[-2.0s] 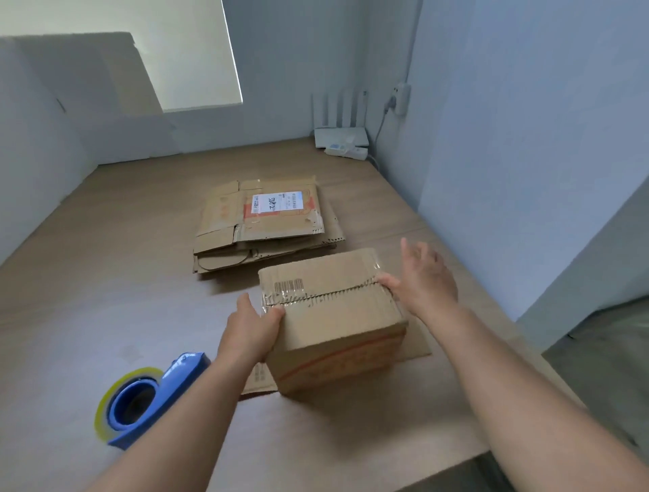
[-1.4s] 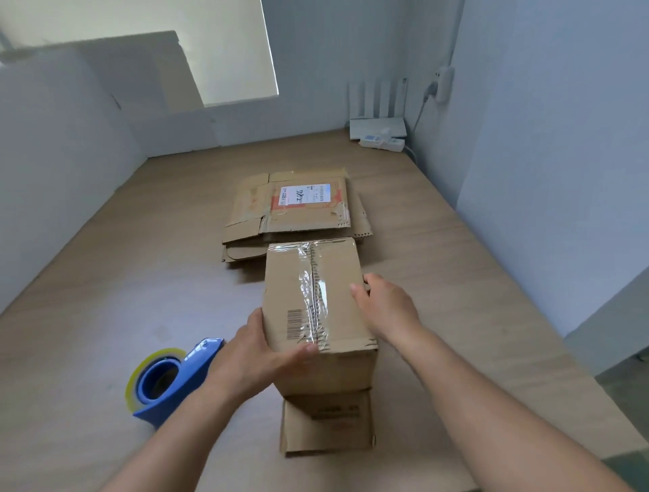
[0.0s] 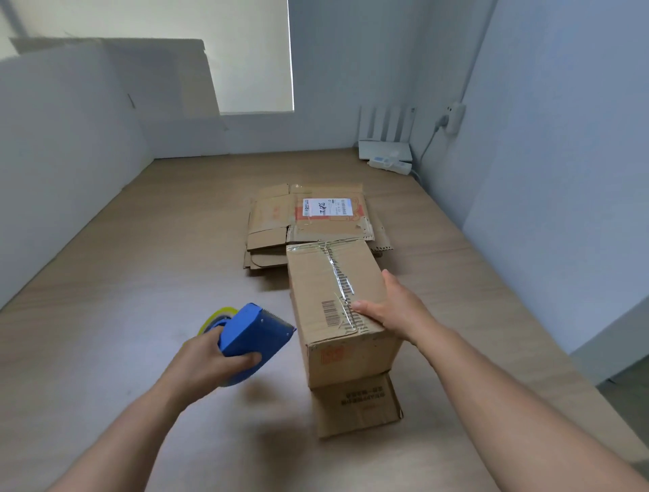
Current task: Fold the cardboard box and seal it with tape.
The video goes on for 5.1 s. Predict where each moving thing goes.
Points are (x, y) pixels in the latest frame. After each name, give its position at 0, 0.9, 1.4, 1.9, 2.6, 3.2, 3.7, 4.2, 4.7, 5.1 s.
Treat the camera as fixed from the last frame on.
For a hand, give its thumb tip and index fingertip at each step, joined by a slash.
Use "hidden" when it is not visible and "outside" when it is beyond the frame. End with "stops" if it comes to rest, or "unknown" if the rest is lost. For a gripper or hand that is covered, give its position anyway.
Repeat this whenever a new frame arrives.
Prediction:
brown cardboard box with barcode: (343, 317) (350, 319) (350, 319) (350, 319) (348, 316) (349, 320) (330, 321) (329, 318) (335, 321) (335, 322)
blue tape dispenser with tape roll: (243, 340) (317, 339) (236, 368) (253, 360) (264, 384) (275, 378) (212, 372) (226, 395) stops
left hand: (256, 356)/(245, 346) (309, 334)/(309, 315) (262, 352)/(233, 367) (281, 347)/(250, 364) (294, 359)/(267, 384) (290, 348)/(264, 350) (233, 373)/(215, 367) (318, 316)/(284, 295) (315, 317)/(294, 284) (316, 339)/(303, 292)
right hand: (349, 301)/(384, 268) (373, 289)/(378, 298) (418, 314)/(418, 324) (409, 319)/(408, 330) (405, 304)/(411, 307) (401, 303)/(413, 307) (365, 308)/(385, 319) (328, 316)/(386, 281) (358, 312)/(374, 284) (369, 334)/(363, 290)

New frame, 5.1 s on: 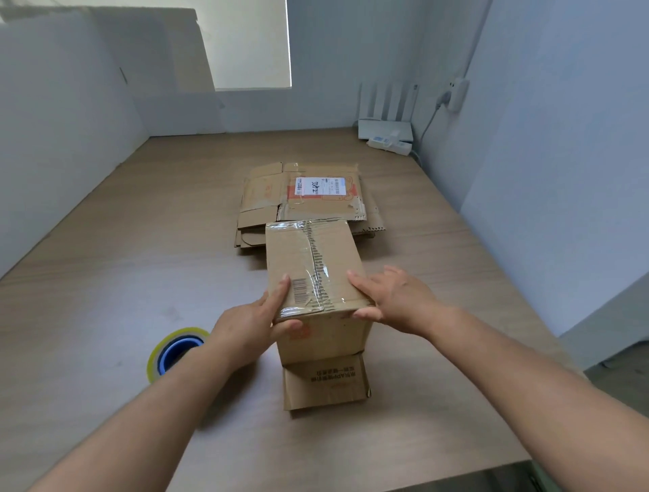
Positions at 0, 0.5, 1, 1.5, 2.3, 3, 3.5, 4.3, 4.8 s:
brown cardboard box with barcode: (317, 298) (317, 301) (314, 300) (308, 297) (309, 295) (307, 296) (324, 303) (319, 279) (316, 279)
left hand: (298, 315)/(287, 268) (266, 327)/(289, 277) (283, 334)/(283, 273) (289, 333)/(254, 289) (262, 325)/(270, 285) (286, 313)/(271, 284) (284, 251)/(285, 260) (294, 270)/(282, 275) (285, 279)/(277, 269)
right hand: (351, 312)/(348, 268) (372, 307)/(341, 271) (362, 315)/(348, 274) (362, 327)/(354, 285) (347, 309)/(340, 265) (332, 303)/(346, 270) (348, 241)/(356, 261) (338, 256)/(366, 278) (366, 267)/(366, 281)

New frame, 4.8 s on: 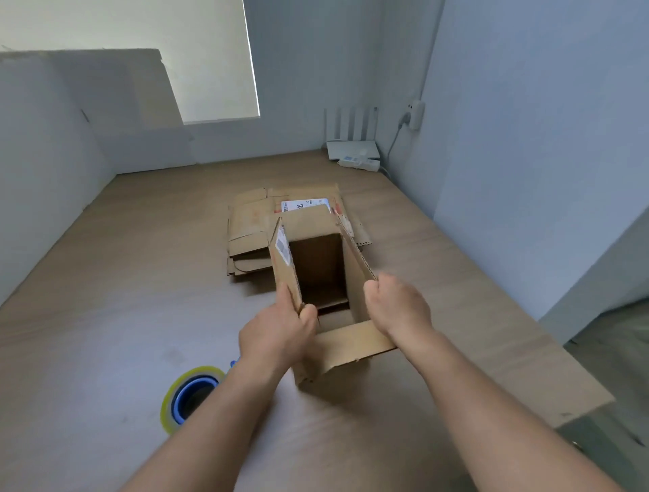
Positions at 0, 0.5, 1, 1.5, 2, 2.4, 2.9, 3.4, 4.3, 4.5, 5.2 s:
brown cardboard box with barcode: (327, 299) (342, 303) (346, 439) hidden hidden hidden hidden hidden hidden hidden hidden
left hand: (300, 303)/(288, 294) (270, 326)/(283, 326) outside unknown
right hand: (373, 281)/(374, 294) (400, 255)/(399, 286) (368, 316)/(384, 338) outside unknown

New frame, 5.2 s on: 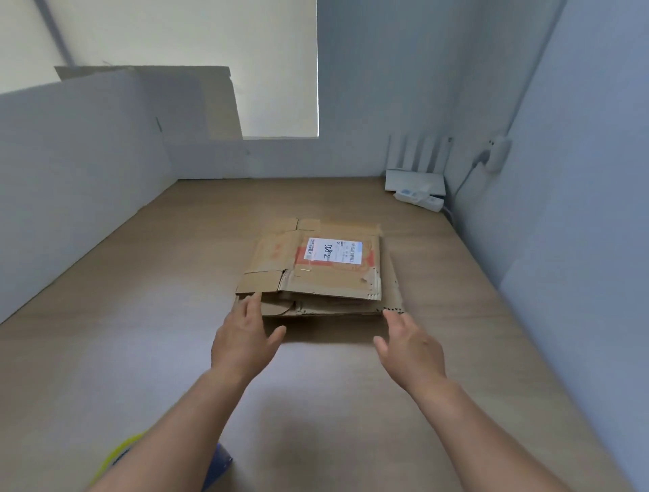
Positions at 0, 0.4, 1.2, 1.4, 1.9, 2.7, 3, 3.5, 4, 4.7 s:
cardboard box with red print: (314, 259) (311, 259) (305, 285) (306, 344) outside (309, 468) (323, 444) (322, 414) (313, 447) (312, 457)
left hand: (282, 319)/(254, 286) (282, 296)/(250, 268) (213, 280)/(223, 288) (192, 329)/(196, 314) (232, 448)/(242, 456) (250, 439)/(255, 377) (268, 389)/(266, 348) (270, 352)/(270, 324) (264, 421)/(268, 371) (196, 432)/(169, 407)
right hand: (378, 330)/(385, 306) (343, 294)/(375, 266) (386, 304)/(390, 297) (412, 293)/(422, 286) (357, 408)/(364, 384) (381, 400)/(380, 372) (391, 378)/(392, 353) (379, 343)/(381, 328) (382, 406)/(387, 376) (373, 414)/(389, 387)

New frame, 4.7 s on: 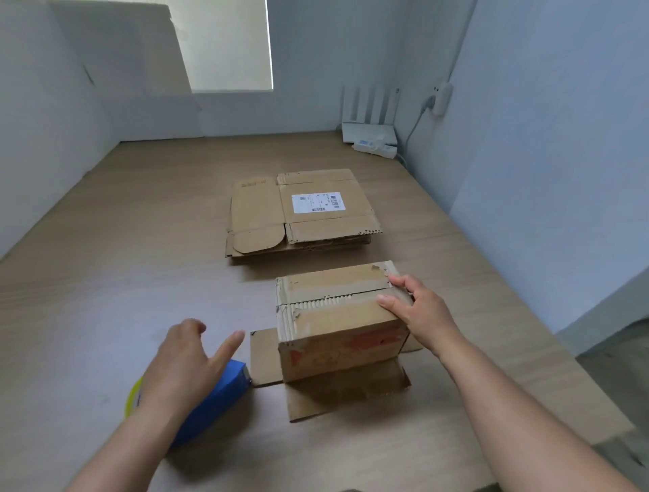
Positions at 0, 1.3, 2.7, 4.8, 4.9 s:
blue tape dispenser with tape roll: (198, 404) (323, 301) (308, 300) (172, 368) (176, 366)
cardboard box with red print: (340, 330) (363, 326) (356, 332) (331, 336) (332, 336)
left hand: (240, 331)/(202, 327) (345, 319)/(319, 289) (354, 282)/(310, 291) (212, 339)/(197, 357) (215, 347)/(198, 365)
right hand: (379, 296)/(386, 279) (392, 282)/(394, 265) (400, 287)/(407, 295) (376, 269)/(374, 289) (376, 270)/(374, 287)

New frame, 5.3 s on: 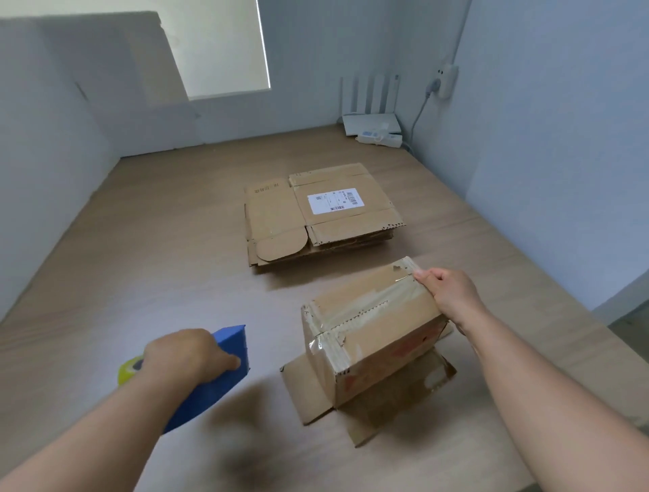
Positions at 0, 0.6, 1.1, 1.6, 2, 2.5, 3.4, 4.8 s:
blue tape dispenser with tape roll: (198, 375) (231, 353) (232, 363) (232, 363) (232, 363) (232, 363) (232, 363) (232, 351)
cardboard box with red print: (373, 335) (368, 334) (374, 331) (371, 334) (376, 335) (390, 352) (400, 329) (370, 297)
left hand: (238, 346)/(209, 352) (255, 355)/(230, 361) (328, 316)/(291, 306) (335, 292)/(280, 315) (298, 308)/(280, 300) (427, 404)/(349, 360) (410, 367)/(365, 303) (265, 352)/(233, 359)
right hand: (414, 267)/(411, 285) (413, 269)/(408, 290) (416, 269)/(427, 281) (366, 285)/(409, 272) (414, 265)/(428, 289) (371, 254)/(409, 248) (393, 341)/(379, 296) (379, 328)/(377, 286)

